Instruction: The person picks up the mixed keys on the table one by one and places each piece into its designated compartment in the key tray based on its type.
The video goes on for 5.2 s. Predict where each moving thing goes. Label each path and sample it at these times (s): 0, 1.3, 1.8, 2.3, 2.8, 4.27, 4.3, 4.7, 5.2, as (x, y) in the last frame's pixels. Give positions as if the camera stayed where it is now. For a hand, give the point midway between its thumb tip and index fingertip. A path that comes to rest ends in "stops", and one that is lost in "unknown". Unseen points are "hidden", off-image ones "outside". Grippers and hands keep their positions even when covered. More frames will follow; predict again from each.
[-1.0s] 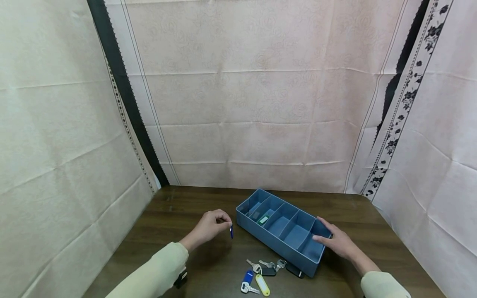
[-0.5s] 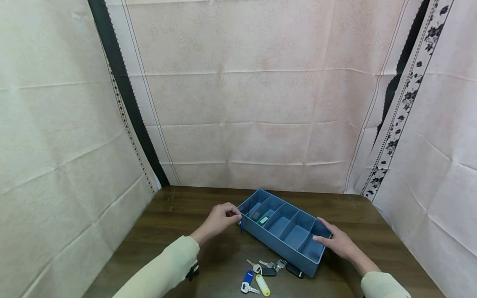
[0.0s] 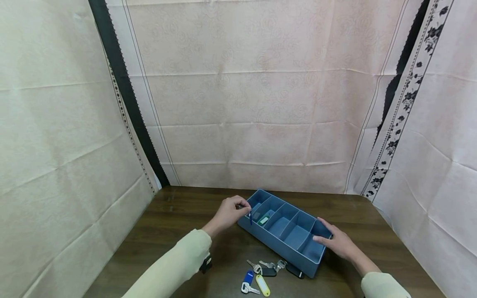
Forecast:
key with dark blue tag: (251, 218) (279, 208) (284, 209) (277, 228) stops
left hand: (249, 208) (277, 200) (283, 201) (282, 202) (280, 201) (271, 209) (271, 209) (266, 214) (258, 225)

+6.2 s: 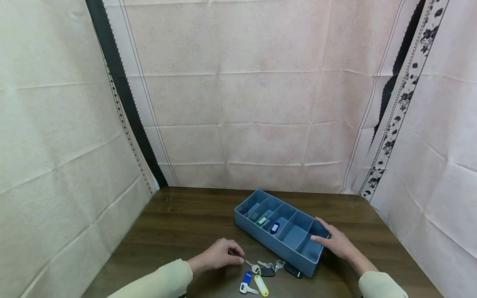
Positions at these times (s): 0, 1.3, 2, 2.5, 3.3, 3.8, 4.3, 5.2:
key with blue tag: (247, 282) (247, 282) (249, 282) (249, 281) (250, 254) (257, 239) (265, 225) (279, 211)
left hand: (242, 260) (244, 288) (243, 289) (242, 285) (248, 249) (254, 232) (262, 218) (277, 203)

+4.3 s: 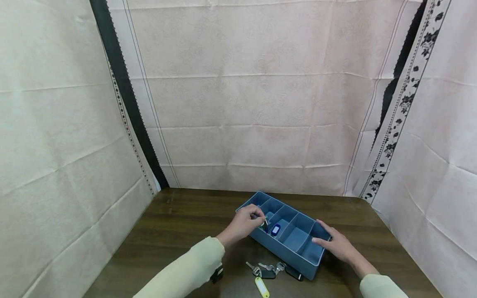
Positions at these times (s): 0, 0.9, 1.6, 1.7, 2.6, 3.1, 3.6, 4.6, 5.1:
key with blue tag: (266, 226) (280, 212) (280, 222) (276, 231) stops
left hand: (263, 219) (278, 205) (281, 206) (281, 207) (277, 205) (274, 209) (268, 215) (255, 234) (254, 242)

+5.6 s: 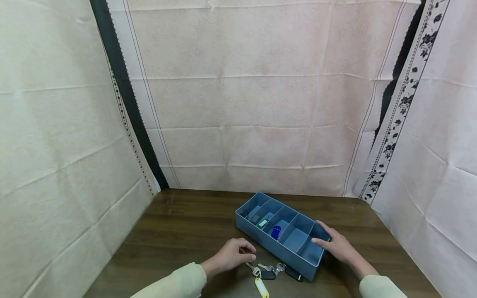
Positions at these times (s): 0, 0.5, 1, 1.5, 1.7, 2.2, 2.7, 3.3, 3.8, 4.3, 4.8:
key with yellow tag: (261, 285) (261, 285) (261, 285) (260, 285) (259, 281) (258, 280) (255, 273) (253, 250) (256, 239) (263, 231) (272, 226)
left hand: (254, 255) (256, 267) (258, 273) (257, 274) (255, 274) (254, 271) (251, 263) (252, 242) (255, 232) (261, 225) (270, 218)

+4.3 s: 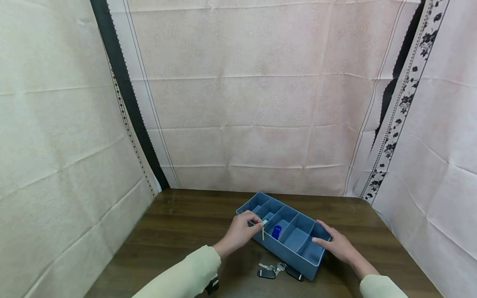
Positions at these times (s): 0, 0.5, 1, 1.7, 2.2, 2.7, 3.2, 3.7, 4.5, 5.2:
key with yellow tag: (263, 231) (272, 226) (284, 223) (296, 223) (296, 222) (296, 245) stops
left hand: (261, 225) (270, 218) (282, 215) (295, 214) (295, 215) (294, 214) (287, 210) (280, 215) (264, 238) (269, 264)

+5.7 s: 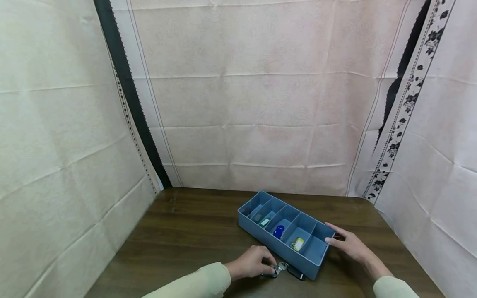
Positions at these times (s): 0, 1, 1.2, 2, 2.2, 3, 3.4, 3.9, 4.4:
key with black tag: (271, 274) (272, 275) (270, 276) (274, 273) (271, 269) (276, 246) (287, 235) (304, 232) (312, 233)
left hand: (274, 270) (274, 272) (274, 272) (272, 263) (271, 258) (275, 236) (286, 226) (303, 222) (313, 222)

